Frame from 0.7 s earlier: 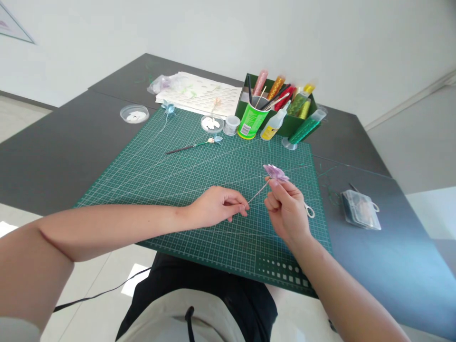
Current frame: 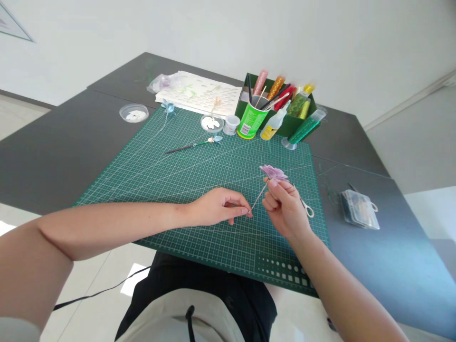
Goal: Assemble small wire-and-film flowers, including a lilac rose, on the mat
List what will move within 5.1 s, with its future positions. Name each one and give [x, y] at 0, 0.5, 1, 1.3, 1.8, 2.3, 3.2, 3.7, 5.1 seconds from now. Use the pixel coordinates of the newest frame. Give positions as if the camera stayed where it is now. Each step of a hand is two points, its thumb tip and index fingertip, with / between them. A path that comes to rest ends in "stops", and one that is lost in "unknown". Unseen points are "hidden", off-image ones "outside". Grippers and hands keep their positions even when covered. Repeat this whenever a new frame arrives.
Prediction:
lilac rose on wire stem: [273, 175] [274, 174] [276, 175] [277, 175] [271, 177] [252, 187] [247, 176] [249, 184] [245, 176]
left hand: [249, 213]/[252, 217] [251, 218]/[254, 218] [253, 220]/[255, 221] [254, 221]/[257, 222] [248, 215]/[254, 220] [250, 200]/[255, 205] [239, 185]/[242, 191] [243, 190]/[243, 197] [245, 185]/[236, 189]
right hand: [268, 180]/[264, 183] [269, 180]/[264, 182] [269, 181]/[265, 183] [271, 180]/[266, 184] [265, 184]/[262, 187] [248, 194]/[248, 199] [258, 192]/[253, 194] [262, 196]/[257, 199] [248, 191]/[245, 197]

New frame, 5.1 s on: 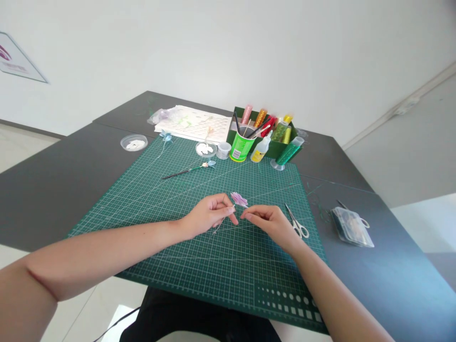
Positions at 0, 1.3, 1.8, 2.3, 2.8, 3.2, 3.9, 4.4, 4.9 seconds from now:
lilac rose on wire stem: [239, 200] [238, 197] [242, 202] [240, 206] [242, 206] [238, 199] [238, 199] [247, 230] [251, 240]
left hand: [239, 209]/[231, 213] [239, 207]/[235, 209] [243, 211]/[239, 215] [242, 215]/[246, 210] [244, 218]/[247, 216] [242, 211]/[239, 214] [235, 206]/[231, 212] [234, 230]/[234, 238] [234, 238]/[233, 244]
right hand: [242, 215]/[240, 220] [236, 214]/[230, 209] [238, 207]/[240, 214] [237, 212]/[238, 217] [237, 211]/[241, 218] [241, 208]/[236, 210] [243, 217]/[237, 219] [248, 216]/[244, 214] [245, 215]/[240, 213]

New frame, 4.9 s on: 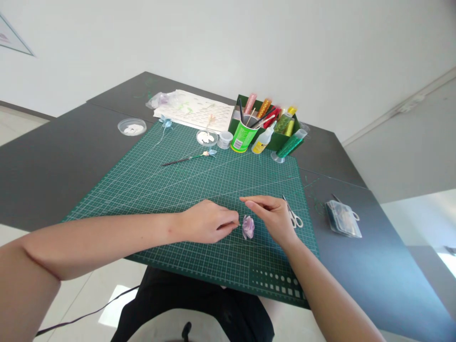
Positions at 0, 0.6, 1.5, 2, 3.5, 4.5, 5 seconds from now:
lilac rose on wire stem: [248, 227] [248, 228] [251, 224] [251, 222] [236, 181] [243, 210] [246, 221]
left hand: [232, 225]/[231, 230] [232, 226]/[233, 231] [237, 223]/[236, 228] [240, 222]/[242, 223] [232, 187]/[234, 192] [236, 211]/[233, 215] [237, 222]/[234, 227]
right hand: [244, 203]/[239, 201] [244, 200]/[239, 199] [245, 199]/[240, 198] [241, 202]/[236, 206] [241, 201]/[234, 194] [248, 210]/[240, 213] [251, 204]/[244, 200]

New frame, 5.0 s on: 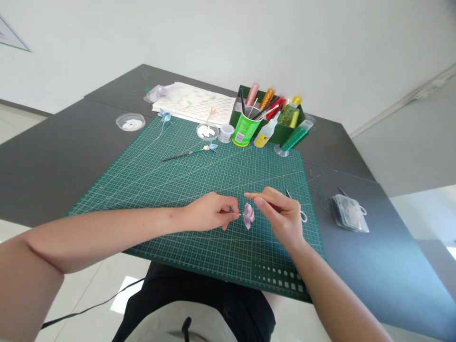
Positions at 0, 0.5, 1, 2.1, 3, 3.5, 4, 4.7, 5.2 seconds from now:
lilac rose on wire stem: [248, 216] [243, 193] [248, 213] [239, 183] [234, 179] [237, 181] [235, 180] [248, 220] [251, 219]
left hand: [238, 217]/[235, 222] [237, 199]/[231, 206] [237, 212]/[235, 217] [236, 194]/[232, 197] [233, 187]/[231, 189] [234, 188]/[233, 190] [234, 188]/[233, 189] [237, 219]/[236, 225] [238, 219]/[234, 223]
right hand: [253, 199]/[246, 195] [255, 198]/[247, 198] [257, 195]/[249, 195] [247, 193]/[245, 204] [285, 181]/[290, 176] [250, 190]/[254, 169] [241, 198]/[231, 197] [246, 206]/[238, 207] [240, 200]/[234, 204]

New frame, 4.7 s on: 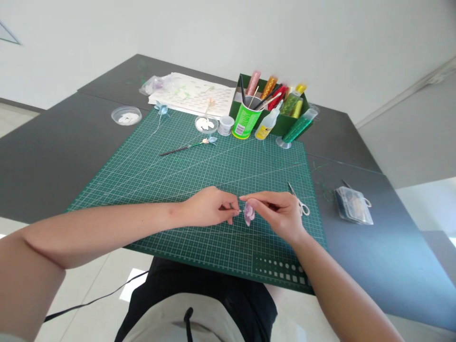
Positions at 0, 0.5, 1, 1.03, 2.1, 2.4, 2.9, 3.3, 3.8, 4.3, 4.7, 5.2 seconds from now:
lilac rose on wire stem: [249, 214] [252, 213] [239, 176] [239, 176] [238, 175] [237, 175] [247, 209] [251, 216] [252, 215] [251, 214] [250, 206] [250, 215]
left hand: [237, 213]/[236, 219] [238, 214]/[234, 217] [232, 184]/[230, 188] [232, 184]/[231, 186] [233, 183]/[232, 186] [233, 182]/[231, 185] [237, 207]/[238, 211] [240, 216]/[241, 221] [243, 218]/[242, 222] [242, 217]/[240, 223] [243, 211]/[241, 217] [241, 216]/[238, 222]
right hand: [246, 199]/[238, 201] [240, 194]/[235, 198] [237, 204]/[234, 212] [238, 206]/[234, 213] [234, 202]/[221, 191] [241, 198]/[229, 197] [251, 199]/[238, 202] [254, 190]/[242, 191] [254, 188]/[243, 189] [254, 190]/[243, 190] [258, 200]/[245, 200] [253, 193]/[241, 193]

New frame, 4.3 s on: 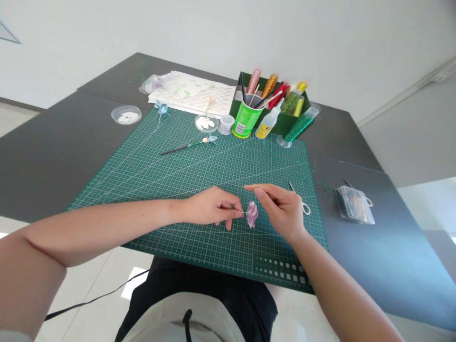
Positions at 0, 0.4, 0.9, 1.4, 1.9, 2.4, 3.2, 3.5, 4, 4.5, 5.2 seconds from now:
lilac rose on wire stem: [252, 214] [251, 206] [251, 214] [253, 216] [254, 230] [255, 224] [244, 176] [246, 180] [245, 179] [248, 184] [250, 181]
left hand: [243, 217]/[240, 223] [243, 210]/[241, 216] [241, 215]/[238, 221] [240, 215]/[242, 219] [241, 225]/[243, 230] [241, 219]/[246, 223] [240, 185]/[246, 190] [243, 188]/[244, 194] [242, 188]/[245, 195] [245, 192]/[245, 200] [249, 197]/[247, 201]
right hand: [255, 190]/[243, 190] [258, 199]/[245, 199] [254, 193]/[241, 192] [244, 192]/[236, 198] [248, 185]/[243, 192] [289, 161]/[277, 168] [246, 192]/[241, 176] [235, 195]/[239, 188] [232, 204]/[231, 178] [234, 191]/[234, 187] [245, 187]/[241, 193]

